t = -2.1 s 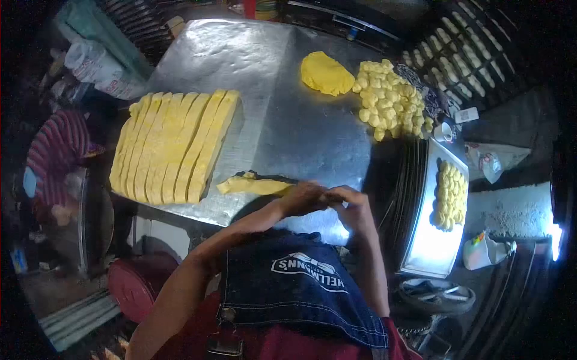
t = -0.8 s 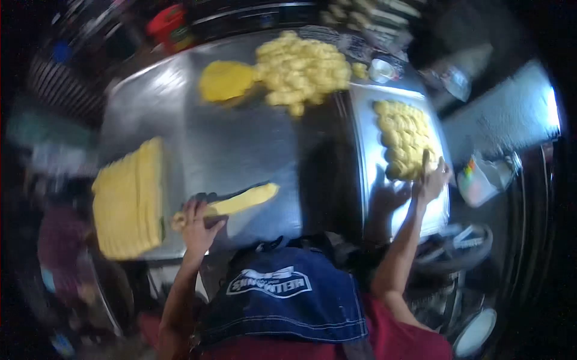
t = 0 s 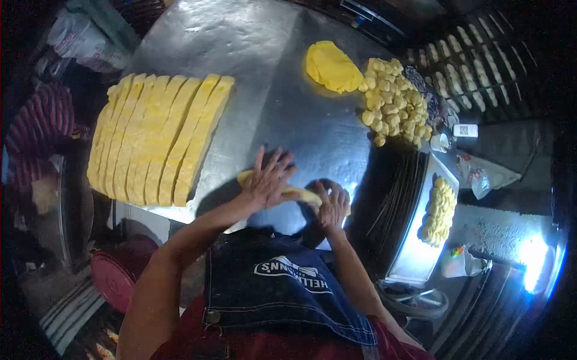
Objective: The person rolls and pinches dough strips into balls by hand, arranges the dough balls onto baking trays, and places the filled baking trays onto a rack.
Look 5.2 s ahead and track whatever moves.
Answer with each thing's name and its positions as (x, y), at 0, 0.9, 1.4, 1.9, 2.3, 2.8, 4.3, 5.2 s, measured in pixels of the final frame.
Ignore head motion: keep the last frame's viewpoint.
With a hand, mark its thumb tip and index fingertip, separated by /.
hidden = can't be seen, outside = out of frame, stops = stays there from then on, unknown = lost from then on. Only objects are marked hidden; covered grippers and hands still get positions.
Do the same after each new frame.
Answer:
short yellow dough strip: (284, 192) (299, 214) (281, 199) (311, 214) (311, 210) (308, 220) (327, 225) (295, 203)
yellow dough ball: hidden hidden (348, 209) (418, 232) (440, 245) stops
left hand: (297, 196)/(294, 168) (332, 221)/(342, 207) (327, 203)/(324, 202) (347, 216)/(346, 196) (341, 223)/(350, 190) (348, 222)/(352, 184) (348, 229)/(373, 205) (336, 206)/(328, 199)
right hand: (310, 202)/(320, 183) (349, 225)/(350, 214) (346, 208)/(348, 210) (415, 233)/(418, 227) (449, 242)/(448, 248) (351, 225)/(349, 214) (392, 233)/(403, 224) (391, 245)/(391, 238)

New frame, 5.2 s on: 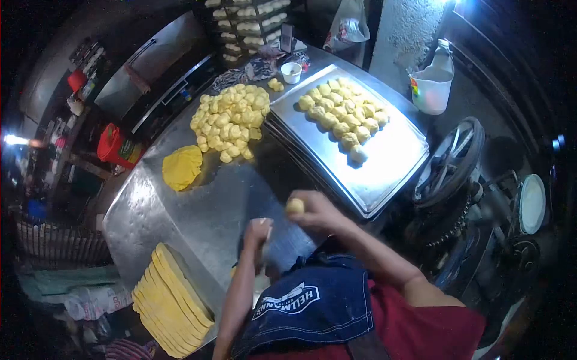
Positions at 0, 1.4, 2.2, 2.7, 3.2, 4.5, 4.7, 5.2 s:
short yellow dough strip: (251, 258) (250, 260) (262, 250) (248, 252) (249, 260) (231, 280) (229, 275) hidden
yellow dough ball: (295, 207) (371, 145) stops
yellow dough ball: hidden (271, 221) (360, 135) (381, 135) stops
left hand: (275, 226)/(270, 227) (273, 234)/(267, 235) (279, 245)/(256, 219) (263, 247)/(268, 244) (268, 244)/(263, 242) (250, 273)/(246, 260) (254, 265)/(253, 262) (264, 252)/(258, 253)
right hand: (289, 219)/(292, 211) (262, 230)/(271, 225) (351, 132)/(361, 127) (247, 254)/(253, 239) (264, 231)/(273, 226) (233, 269)/(228, 266) (224, 274)/(220, 267) (246, 249)/(251, 242)

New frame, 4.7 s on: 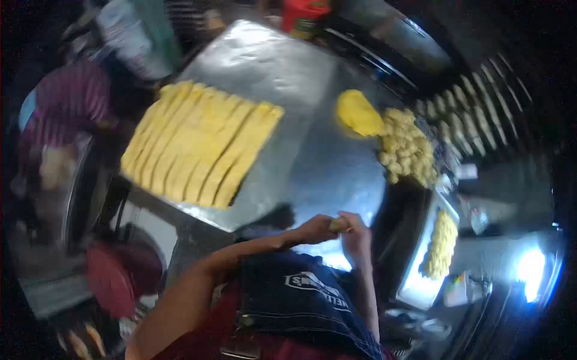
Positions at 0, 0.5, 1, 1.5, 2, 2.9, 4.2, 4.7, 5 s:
metal baking tray: (431, 252) (431, 252) (431, 252) (431, 252) (431, 252) (426, 254) (456, 314) (460, 325) (463, 322)
short yellow dough strip: (337, 225) hidden hidden hidden (420, 246) stops
yellow dough ball: hidden (344, 221) (385, 226) (403, 245) (445, 280) (440, 280) hidden hidden hidden
left hand: (337, 236)/(334, 232) (342, 236)/(332, 228) (378, 229)/(380, 233) (374, 232)/(372, 227) (421, 258)/(427, 246) (416, 271)/(414, 262) (464, 271)/(464, 277) (473, 280)/(465, 286) (431, 266)/(430, 272)
right hand: (342, 223)/(344, 215) (348, 222)/(350, 222) (401, 237)/(402, 232) (410, 255)/(406, 252) (449, 280)/(448, 282) (446, 284)/(444, 287) (424, 353)/(429, 356) (439, 354)/(440, 355) (452, 348)/(447, 356)

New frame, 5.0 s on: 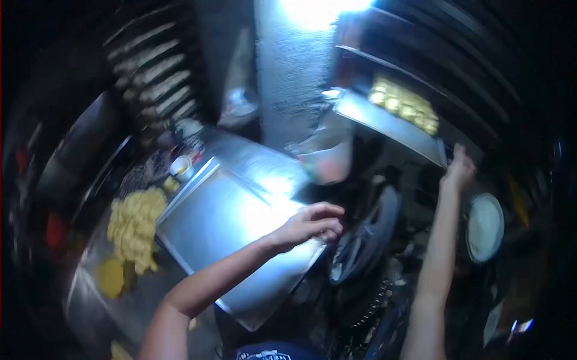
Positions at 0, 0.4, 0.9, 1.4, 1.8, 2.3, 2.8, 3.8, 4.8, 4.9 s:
metal baking tray: (397, 119) hidden hidden hidden (392, 87) (392, 87) (392, 87) hidden hidden hidden
short yellow dough strip: (192, 322) (192, 322) (209, 332) (227, 342) (275, 343) (259, 327) (232, 352) outside outside outside
yellow dough ball: hidden hidden hidden hidden hidden hidden (263, 279) (247, 173) stops
left hand: (338, 221)/(343, 212) (215, 338)/(189, 316) outside outside (289, 350)/(268, 350) (265, 342)/(274, 334) (259, 344)/(247, 344) outside outside outside
right hand: (443, 142)/(447, 145) (244, 267)/(245, 228) (236, 351)/(204, 330) outside (280, 358)/(271, 354) (279, 353)/(278, 338) (280, 293)/(262, 286) outside (301, 346)/(284, 345) (290, 339)/(273, 337)

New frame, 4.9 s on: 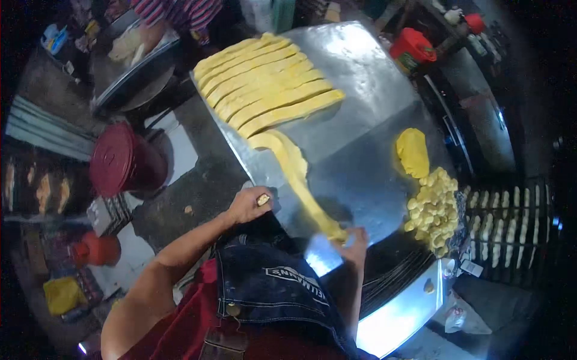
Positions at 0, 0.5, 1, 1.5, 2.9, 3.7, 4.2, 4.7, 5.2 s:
short yellow dough strip: (262, 200) (203, 128) hidden hidden hidden hidden hidden hidden hidden
long yellow dough strip: (296, 182) (281, 153) (296, 173) (319, 192) (320, 179) (320, 192) stops
left hand: (270, 205)/(268, 199) (211, 126)/(209, 122) (267, 158)/(275, 129) (305, 175)/(295, 166) (311, 183)/(305, 170) (303, 209)/(314, 187) (200, 204)/(200, 201) (190, 213)/(188, 212) (195, 202)/(194, 203)
right hand: (335, 239)/(345, 231) (264, 151)/(274, 131) (307, 216)/(328, 204) (339, 214)/(346, 213) (349, 211)/(361, 201) (348, 182)/(360, 177) (195, 134)/(197, 123) (213, 127)/(215, 124) (211, 133)/(211, 130)

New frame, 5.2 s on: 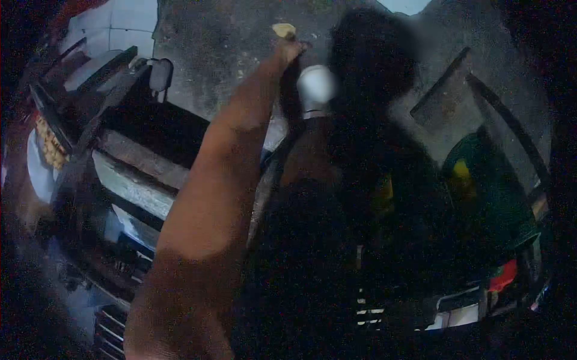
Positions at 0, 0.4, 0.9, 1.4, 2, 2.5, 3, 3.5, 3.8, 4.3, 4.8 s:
long yellow dough strip: (373, 356) (373, 356) (373, 356) (373, 356) (373, 356) (373, 356) (373, 355) (371, 353) (376, 343) outside outside
small dough scrap: (283, 30) (289, 30) (336, 156) hidden hidden hidden hidden hidden hidden hidden hidden
left hand: (311, 43)/(305, 37) (298, 38)/(298, 37) (329, 181)/(325, 170) unknown

